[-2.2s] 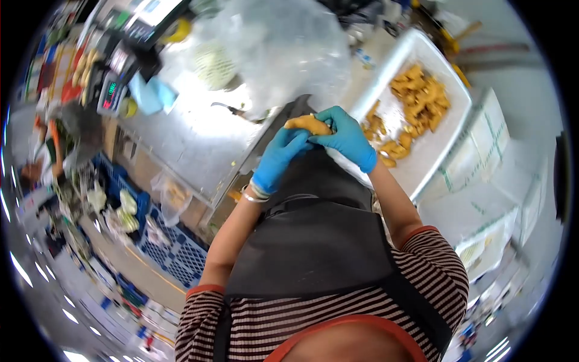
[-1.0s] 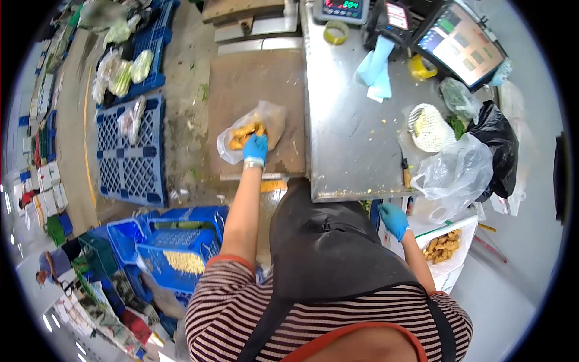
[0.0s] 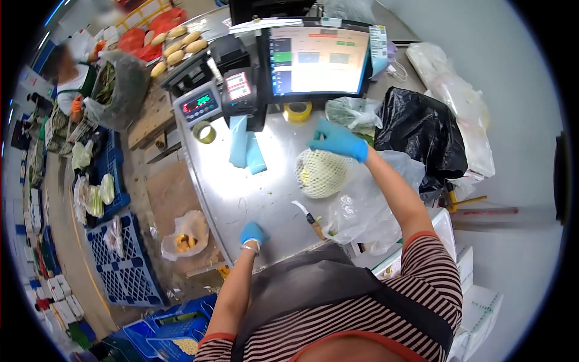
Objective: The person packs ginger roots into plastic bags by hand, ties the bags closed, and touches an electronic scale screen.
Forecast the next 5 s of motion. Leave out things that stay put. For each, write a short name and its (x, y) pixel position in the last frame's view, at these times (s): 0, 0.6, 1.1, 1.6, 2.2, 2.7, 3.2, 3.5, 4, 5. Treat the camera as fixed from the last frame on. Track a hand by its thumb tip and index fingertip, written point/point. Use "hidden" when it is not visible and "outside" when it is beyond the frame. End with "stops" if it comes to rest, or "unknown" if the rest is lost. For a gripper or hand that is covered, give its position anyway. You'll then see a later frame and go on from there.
clear plastic bag of ginger: (185, 237) (185, 237) (185, 237) (190, 236) (162, 287) (244, 270) (246, 259) (251, 256) (262, 250) (268, 246)
left hand: (268, 235)/(259, 232) (262, 234)/(257, 233) (258, 235)/(251, 233) (170, 243)/(176, 244) (126, 292)/(135, 286) (216, 306)/(211, 293) (241, 275)/(236, 255) (254, 268)/(242, 248) (261, 250)/(261, 239) (241, 241)/(238, 225)
right hand: (310, 146)/(319, 142) (298, 69)/(309, 74) (273, 186)/(266, 179) (258, 241)/(254, 235) (166, 251)/(153, 218) (255, 247)/(255, 246) (277, 246)/(273, 245) (270, 244)/(260, 245) (263, 240)/(263, 236) (258, 226)/(246, 225)

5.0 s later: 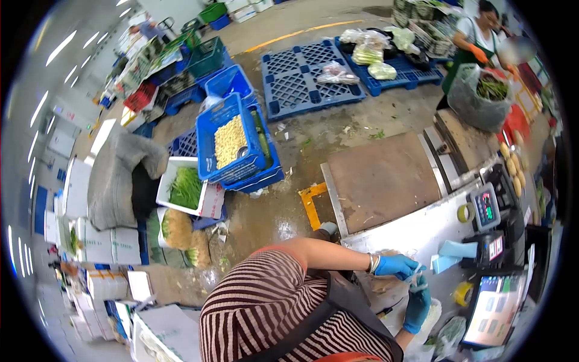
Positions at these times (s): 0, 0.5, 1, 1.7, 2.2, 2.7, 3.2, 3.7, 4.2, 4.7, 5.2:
clear plastic bag of ginger: (389, 286) (397, 275) (394, 277) (392, 276) (392, 276) (398, 278) (390, 281) (368, 277) (304, 171) (303, 118) (310, 66)
white printed label: hidden hidden hidden hidden hidden (444, 285) (413, 284) hidden hidden hidden hidden
left hand: (410, 272)/(421, 268) (402, 302)/(400, 293) (452, 256)/(449, 251) (471, 251)/(471, 252) (464, 249)/(466, 247) (399, 294)/(401, 295) (389, 298)/(398, 300) (382, 280)/(383, 276) (286, 170)/(288, 168) (289, 109)/(291, 108) (308, 47)/(304, 47)
right hand: (424, 290)/(423, 277) (418, 285)/(418, 283) (425, 296)/(429, 288) (478, 254)/(478, 254) (487, 252)/(485, 255) (443, 285)/(442, 284) (405, 300)/(411, 292) (371, 277)/(384, 262) (288, 180)/(307, 164) (299, 121)/(309, 103) (307, 50)/(313, 51)

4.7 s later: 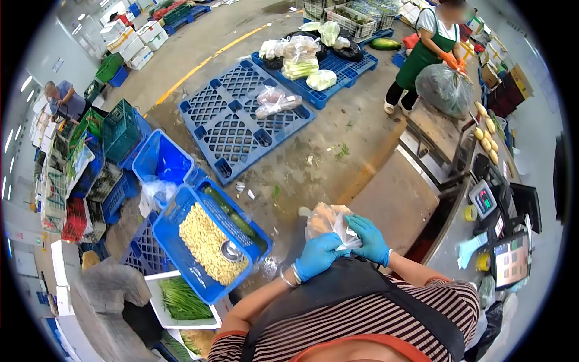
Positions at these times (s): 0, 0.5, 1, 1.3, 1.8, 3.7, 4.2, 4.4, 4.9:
clear plastic bag of ginger: (329, 225) (297, 134) (288, 78) (328, 77) (335, 64) hidden hidden hidden hidden
left hand: (346, 253)/(344, 247) (305, 121)/(297, 123) (288, 53)/(292, 53) (270, 45)/(270, 47) (285, 91)/(286, 99) (354, 225)/(352, 227) (416, 268)/(408, 266) (426, 279)/(416, 271) (429, 282)/(418, 273)
right hand: (348, 248)/(349, 220) (305, 127)/(303, 120) (294, 77)/(293, 76) (329, 59)/(327, 57) (330, 61)/(331, 63) (226, 215)/(229, 212) (287, 309)/(287, 304) (295, 326)/(294, 321) outside

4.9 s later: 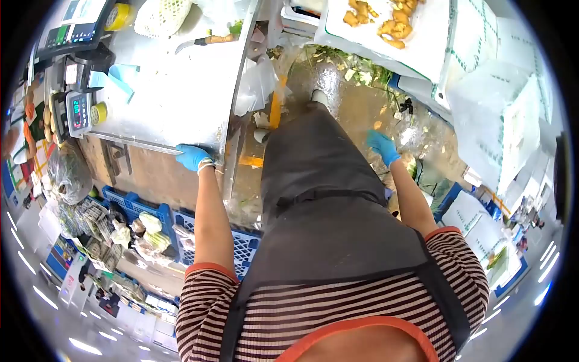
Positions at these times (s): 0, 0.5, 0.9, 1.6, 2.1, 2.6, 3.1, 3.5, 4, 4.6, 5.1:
clear plastic bag: hidden hidden hidden hidden hidden hidden hidden (250, 82) (250, 65) (251, 12) (232, 58)
left hand: (177, 144)/(183, 154) (177, 144)/(182, 151) (176, 145)/(183, 151) (175, 149)/(175, 153) (173, 148)/(174, 152) (178, 144)/(183, 153) (183, 149)/(189, 156) (183, 146)/(188, 153) (184, 148)/(190, 154) (230, 77)/(207, 54) (264, 79)/(251, 67)
right hand: (373, 137)/(368, 135) (398, 114)/(393, 115) (376, 96)/(371, 96) (285, 85)/(282, 81) (266, 82)/(266, 77) (290, 71)/(290, 74) (281, 78)/(279, 82) (236, 70)/(238, 70) (230, 71)/(230, 66) (270, 6)/(296, 6) (250, 59)/(253, 55)

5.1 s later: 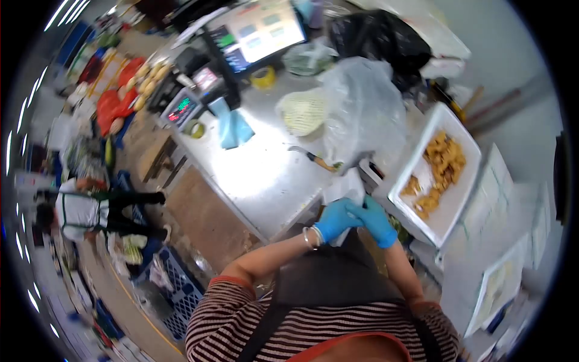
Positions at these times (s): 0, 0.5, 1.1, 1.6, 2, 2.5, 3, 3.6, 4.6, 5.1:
clear plastic bag: (345, 195) (376, 185) (413, 200) (394, 182) (444, 162) (434, 184) (435, 192) (438, 179) (283, 196) (271, 185)
large branched ginger root: hidden (459, 155) (445, 144) (457, 168) (458, 155) (462, 177) (460, 190) (453, 181) (294, 186) (268, 187)
left hand: (355, 217)/(350, 205) (345, 198)/(329, 170) (390, 206)/(395, 185) (378, 184)/(367, 173) (439, 180)/(432, 159) (437, 203)/(430, 188) (437, 213)/(429, 201) (439, 199)/(430, 188) (262, 221)/(253, 207) (263, 221)/(257, 215)
right hand: (356, 202)/(356, 200) (390, 167)/(385, 168) (438, 144)/(430, 146) (440, 185)/(437, 183) (443, 182)/(444, 176) (451, 189)/(453, 165) (451, 181)/(445, 176) (448, 182)/(433, 178) (305, 171)/(299, 175) (280, 177)/(282, 177)

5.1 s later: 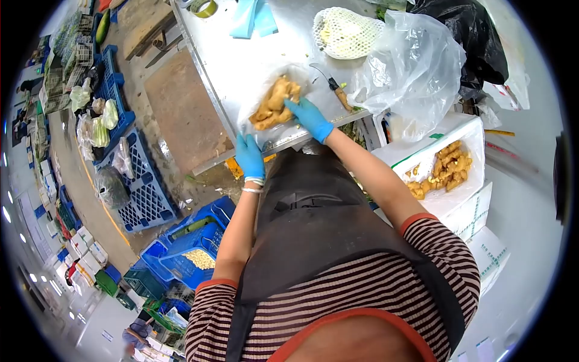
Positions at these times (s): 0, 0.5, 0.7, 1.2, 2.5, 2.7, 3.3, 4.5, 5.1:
clear plastic bag: (276, 100) (264, 108) (267, 109) (261, 77) (294, 98) (291, 101) (291, 101) (291, 101) (295, 85)
large branched ginger root: (275, 103) (264, 102) (259, 101) (270, 85) (272, 96) stops
small ginger root: (414, 158) (414, 158) (414, 158) (414, 158) (411, 161) (433, 181) (459, 188) (367, 168) (297, 83)
long curved ginger root: hidden hidden hidden (413, 190) (413, 190) (418, 191) (452, 201) (441, 207) hidden
left hand: (250, 137)/(245, 127) (215, 123)/(220, 122) (202, 113)/(209, 107) (240, 113)/(243, 108) (380, 138)/(382, 118) (417, 157)/(422, 138) (460, 193)/(464, 185) (365, 170)/(370, 148) (284, 81)/(287, 75)
right hand: (292, 94)/(292, 93) (309, 61)/(307, 68) (325, 47)/(315, 51) (350, 126)/(347, 112) (407, 174)/(410, 171) (435, 191)/(430, 186) (460, 210)/(460, 192) (365, 196)/(380, 155) (321, 79)/(323, 81)

